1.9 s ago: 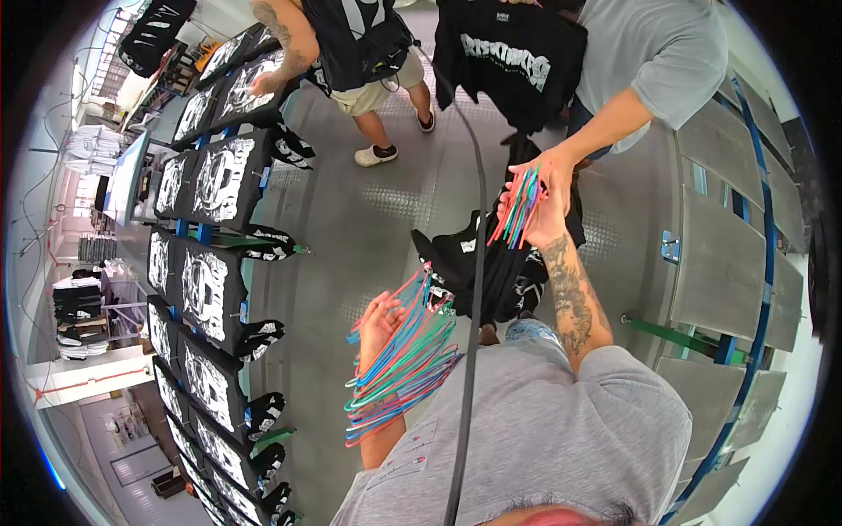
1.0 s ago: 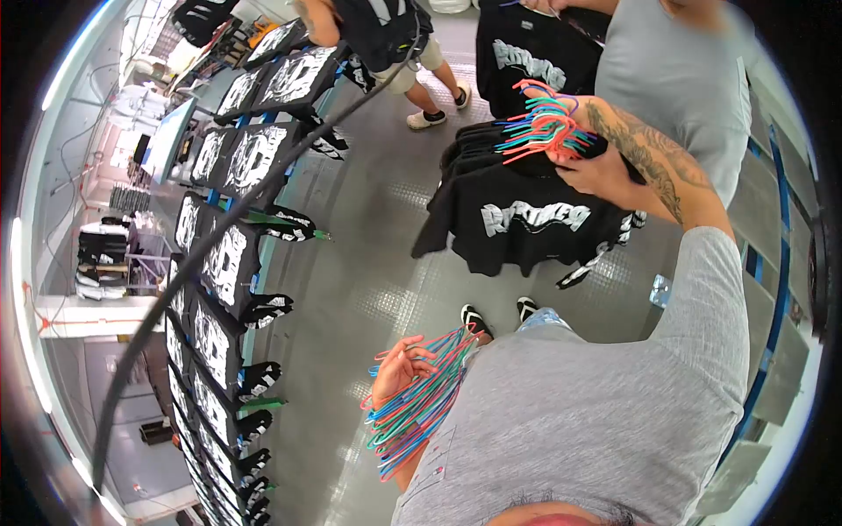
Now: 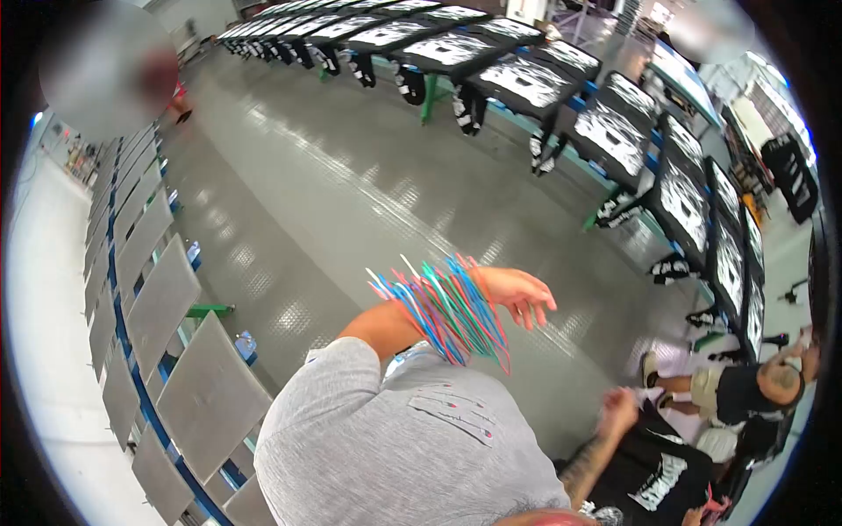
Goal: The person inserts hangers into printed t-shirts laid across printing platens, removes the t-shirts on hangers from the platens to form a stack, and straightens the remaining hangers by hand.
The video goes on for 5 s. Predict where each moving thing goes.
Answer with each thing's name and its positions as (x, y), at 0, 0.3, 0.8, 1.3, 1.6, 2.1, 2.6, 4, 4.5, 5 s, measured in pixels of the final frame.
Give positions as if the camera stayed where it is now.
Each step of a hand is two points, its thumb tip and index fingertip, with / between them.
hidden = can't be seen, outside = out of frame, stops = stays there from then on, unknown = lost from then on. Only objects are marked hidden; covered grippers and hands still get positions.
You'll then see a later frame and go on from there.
bunch of colorful plastic hangers: (447, 313) (383, 232) (327, 180) (297, 95) (290, 71) (268, 49) (228, 46) (188, 61) (184, 59) (179, 62)
left hand: (549, 300)/(551, 312) (472, 272)/(473, 288) (393, 201)/(394, 213) (354, 122)/(356, 129) (316, 103)/(318, 107) (264, 56)/(269, 58) (229, 43)/(240, 42) (187, 58)/(194, 57) (181, 58)/(188, 57) (178, 62)/(184, 62)
right hand: (634, 395)/(626, 398) (475, 239)/(462, 249) (352, 135)/(331, 149) (303, 63)/(277, 80) (287, 48)/(270, 57) (269, 43)/(259, 47) (237, 46)/(230, 52) (197, 59)/(197, 60) (189, 59)/(189, 59) (184, 59)/(186, 62)

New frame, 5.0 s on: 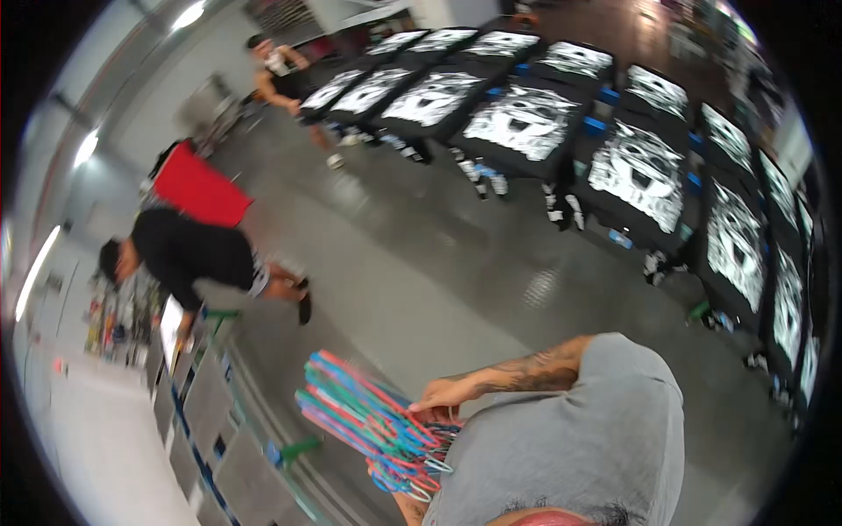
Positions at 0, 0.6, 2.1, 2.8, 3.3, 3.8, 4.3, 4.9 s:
bunch of colorful plastic hangers: (376, 425) (275, 277) (354, 131) (472, 127) (575, 229) (733, 282) (761, 408) hidden
left hand: (378, 441)/(398, 404) (265, 292)/(292, 279) (344, 147)/(352, 144) (466, 160)/(476, 157) (554, 243)/(563, 283) (713, 276)/(716, 337) (746, 403)/(728, 439) unknown
right hand: (411, 410)/(433, 422) (342, 297)/(356, 298) (371, 143)/(371, 156) (435, 176)/(499, 164) (493, 228)/(530, 232) (695, 273)/(718, 287) (733, 384)/(756, 423) unknown

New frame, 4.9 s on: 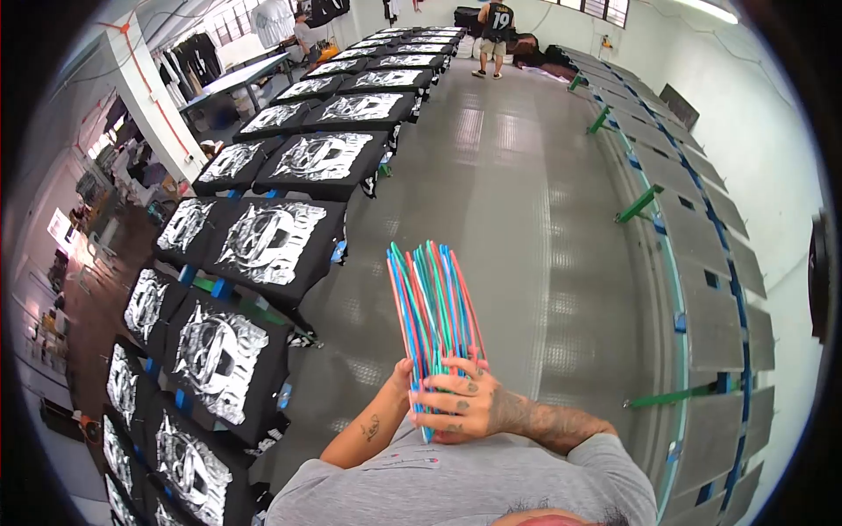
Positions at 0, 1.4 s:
bunch of colorful plastic hangers: (435, 326) (446, 82)
left hand: (410, 357)/(468, 348) (448, 95)/(465, 99)
right hand: (434, 431)/(417, 415) (459, 98)/(451, 82)

